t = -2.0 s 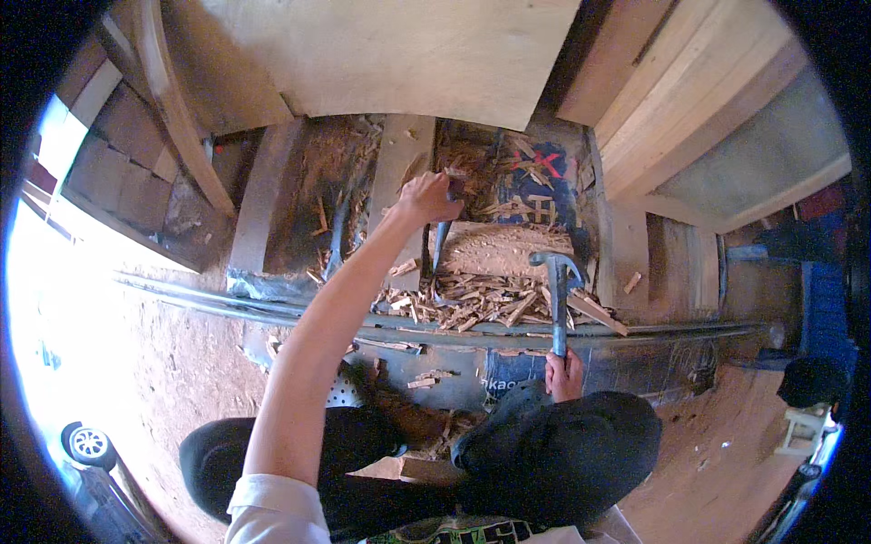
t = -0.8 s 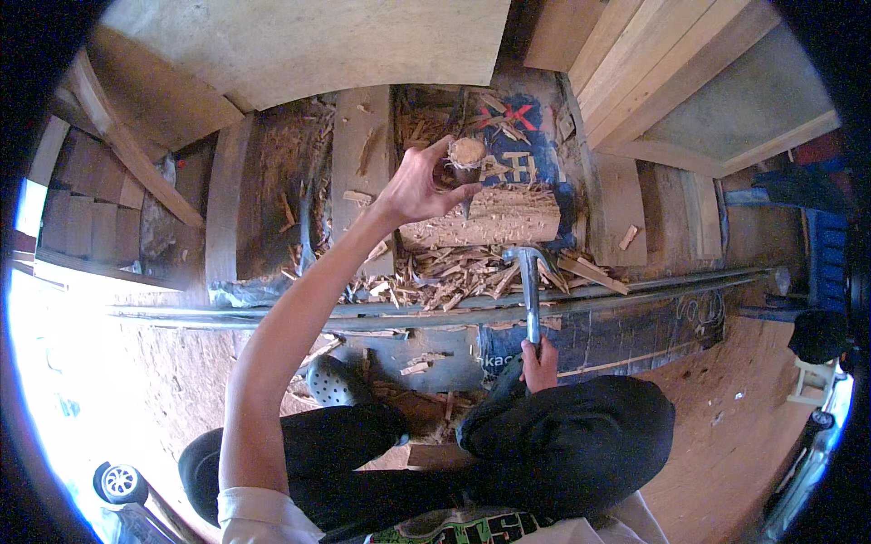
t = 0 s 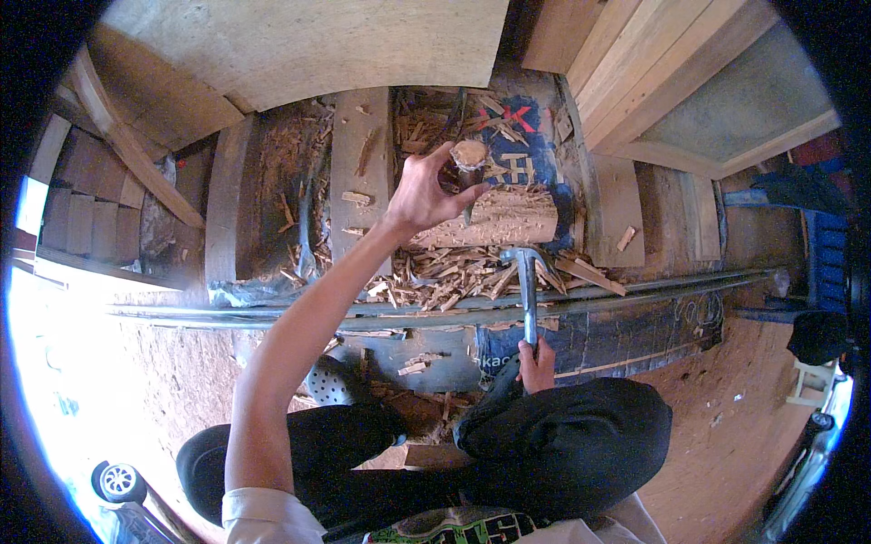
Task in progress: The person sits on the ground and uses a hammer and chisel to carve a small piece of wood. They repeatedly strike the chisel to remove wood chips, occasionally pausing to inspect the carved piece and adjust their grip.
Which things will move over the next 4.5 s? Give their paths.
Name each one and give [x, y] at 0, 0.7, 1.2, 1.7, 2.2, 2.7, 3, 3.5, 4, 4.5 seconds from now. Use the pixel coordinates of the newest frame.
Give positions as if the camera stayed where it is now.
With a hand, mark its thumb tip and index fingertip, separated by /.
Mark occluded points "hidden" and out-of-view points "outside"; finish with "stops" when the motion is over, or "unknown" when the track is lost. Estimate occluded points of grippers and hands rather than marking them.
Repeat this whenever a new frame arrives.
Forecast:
wooden-handled chisel: [468, 174] [465, 170] [462, 181] [481, 175] [510, 178] [521, 184] [499, 170] [507, 178] stops
claw hammer with blue handle: [528, 301] [529, 300] [538, 302] [548, 300] [685, 212] [620, 209] [761, 161] [701, 159] [604, 280] [635, 200]
left hand: [483, 187]/[463, 152] [481, 181]/[458, 150] [482, 194]/[468, 177] [507, 182]/[501, 185] [529, 184]/[525, 181] [537, 191]/[528, 185] [519, 180]/[515, 181] [524, 190]/[520, 186] [525, 193]/[519, 190] [526, 197]/[528, 183]
right hand: [521, 342]/[523, 345] [522, 344]/[524, 345] [528, 340]/[528, 351] [559, 311]/[545, 324] [687, 253]/[673, 281] [613, 232]/[621, 257] [746, 191]/[726, 220] [698, 191]/[690, 217] [600, 287]/[613, 290] [634, 232]/[636, 234]

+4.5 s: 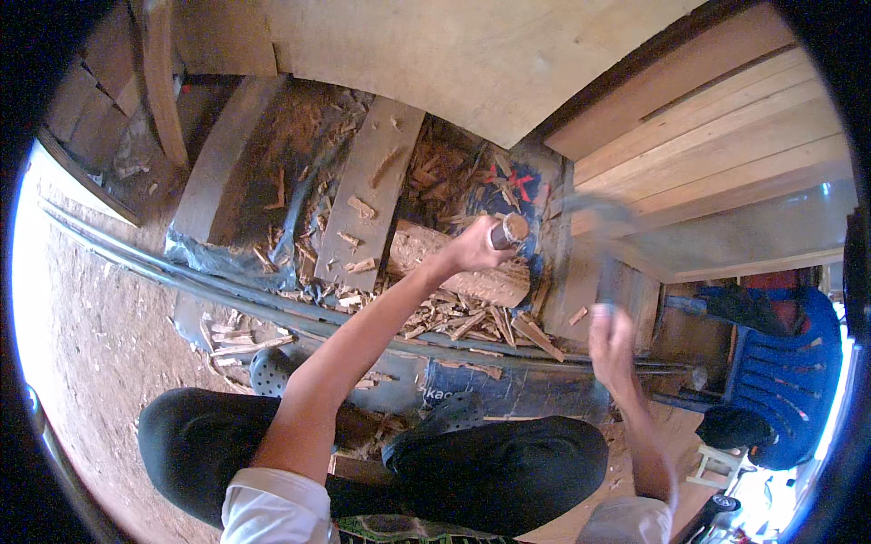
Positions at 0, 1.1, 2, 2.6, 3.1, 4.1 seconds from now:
wooden-handled chisel: [501, 237] [501, 241] [464, 219] [469, 212] [481, 227] [490, 233]
claw hammer with blue handle: [606, 288] [635, 283] [514, 326] [511, 324] [507, 322] [502, 323]
left hand: [510, 256]/[515, 244] [512, 258]/[513, 249] [490, 191]/[483, 197] [492, 190]/[487, 187] [504, 226]/[495, 229] [511, 234]/[500, 237]
right hand: [600, 312]/[597, 313] [625, 309]/[611, 320] [507, 333]/[511, 338] [500, 332]/[502, 340] [498, 329]/[499, 331] [495, 328]/[495, 330]

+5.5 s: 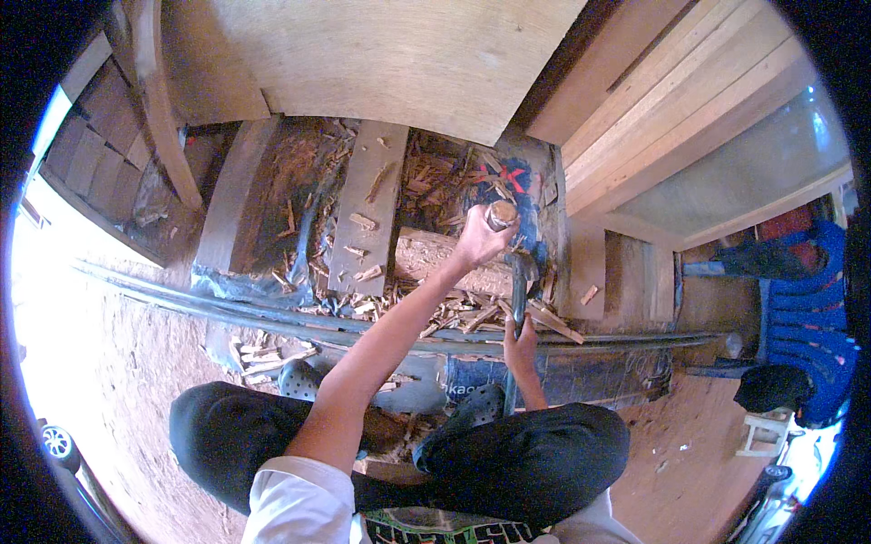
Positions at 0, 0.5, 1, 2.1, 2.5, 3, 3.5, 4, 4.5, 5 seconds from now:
wooden-handled chisel: [498, 223] [484, 214] [505, 226] [516, 236] [509, 224] [483, 223] [476, 218] [474, 213] [479, 223] [479, 226]
claw hammer with blue handle: [519, 309] [540, 306] [708, 202] [669, 259] [572, 303] [530, 333] [524, 334] stops
left hand: [516, 225]/[510, 228] [504, 218]/[499, 221] [519, 228]/[515, 223] [525, 240]/[520, 232] [523, 232]/[521, 226] [509, 205]/[507, 204] [506, 195]/[495, 200] [499, 205]/[492, 213] [501, 216]/[494, 229] [504, 221]/[496, 231]
right hand: [510, 317]/[517, 320] [532, 298]/[536, 310] [685, 210]/[681, 240] [629, 259]/[627, 273] [558, 305]/[561, 319] [518, 336]/[525, 345] [514, 338]/[518, 349] [510, 338]/[517, 347] stops

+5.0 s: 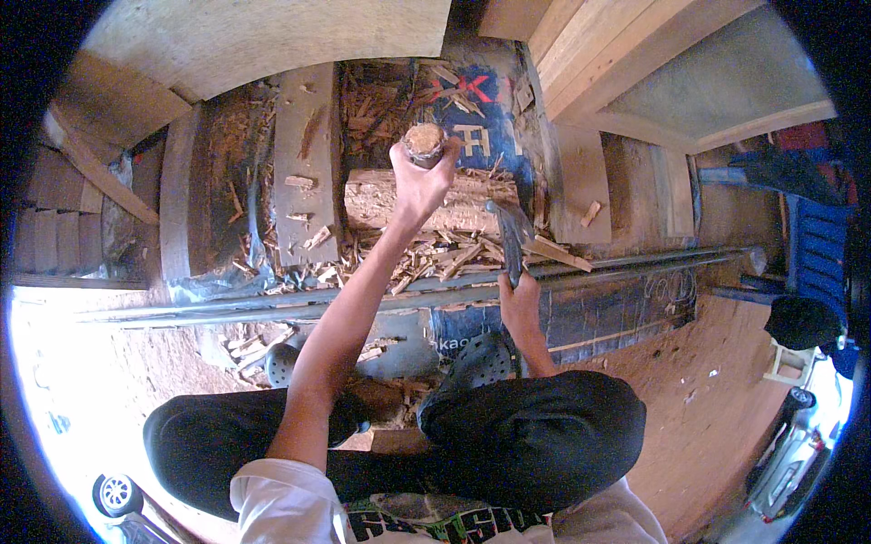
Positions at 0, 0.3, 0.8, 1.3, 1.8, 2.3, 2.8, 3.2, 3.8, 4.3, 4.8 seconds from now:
wooden-handled chisel: [425, 155] [425, 160] [438, 166] [464, 168] [480, 175] [482, 172] [470, 157] [437, 141] [427, 144] [406, 177] [454, 132]
claw hammer with blue handle: [513, 267] [512, 266] [524, 264] [708, 220] [700, 211] [737, 201] [591, 219] [521, 260] [514, 263] [513, 263] [636, 208]
left hand: [456, 141]/[448, 156] [455, 146]/[447, 157] [463, 160]/[449, 152] [482, 169]/[473, 149] [494, 178]/[480, 161] [497, 176]/[483, 153] [488, 153]/[486, 146] [455, 120]/[453, 125] [445, 106]/[442, 112] [430, 147]/[424, 153] [470, 131]/[465, 122]
right hand: [497, 276]/[508, 284] [496, 275]/[507, 283] [511, 270]/[515, 285] [642, 214]/[632, 247] [644, 215]/[643, 240] [674, 201]/[665, 234] [568, 235]/[571, 249] [507, 270]/[516, 277] [503, 267]/[508, 281] [498, 269]/[503, 273] [613, 214]/[611, 247]

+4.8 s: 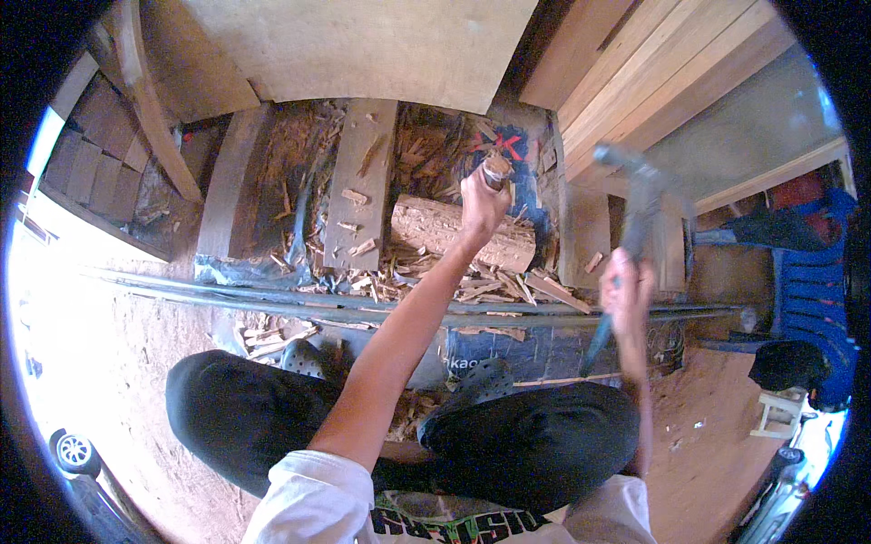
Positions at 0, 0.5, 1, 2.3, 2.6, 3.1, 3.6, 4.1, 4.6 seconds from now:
wooden-handled chisel: [493, 180] [502, 187] [499, 184] [444, 202] [466, 240] [480, 168] [400, 192] [469, 185] [382, 238]
claw hammer with blue handle: [630, 248] [589, 211] [600, 232] [525, 301] [525, 304] [521, 314] [489, 324] [490, 327] [486, 333]
left hand: [506, 180]/[503, 172] [514, 191]/[512, 178] [511, 191]/[506, 183] [467, 192]/[442, 186] [482, 235]/[474, 234] [492, 173]/[487, 165] [447, 217]/[425, 195] [491, 200]/[481, 178] [424, 215]/[417, 213]
right hand: [612, 251]/[609, 278] [570, 200]/[591, 219] [575, 228]/[587, 246] [511, 310]/[518, 321] [511, 308]/[521, 315] [508, 314]/[514, 324] [485, 329]/[497, 316] [492, 335]/[510, 317] [493, 338]/[507, 325]

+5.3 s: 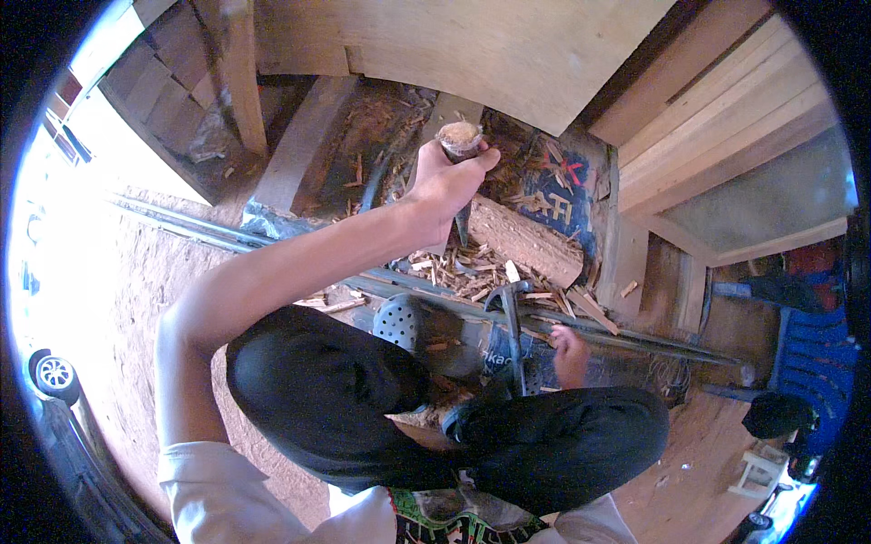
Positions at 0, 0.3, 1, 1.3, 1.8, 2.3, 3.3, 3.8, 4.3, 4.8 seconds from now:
wooden-handled chisel: [461, 174] [468, 177] [512, 182] [491, 184] stops
left hand: [497, 155]/[488, 154] [502, 160]/[493, 156] [552, 169]/[536, 164] [526, 167]/[516, 168] [531, 178]/[519, 176] [529, 172]/[515, 168] [527, 173]/[513, 168] stops
right hand: [555, 333]/[556, 330] [623, 316]/[625, 302] [743, 245]/[759, 215] [706, 232]/[721, 198] [685, 229]/[696, 188] [681, 231]/[695, 191] [656, 214]/[666, 201] [657, 239]/[669, 205] [659, 237]/[674, 210] [666, 238]/[683, 228]

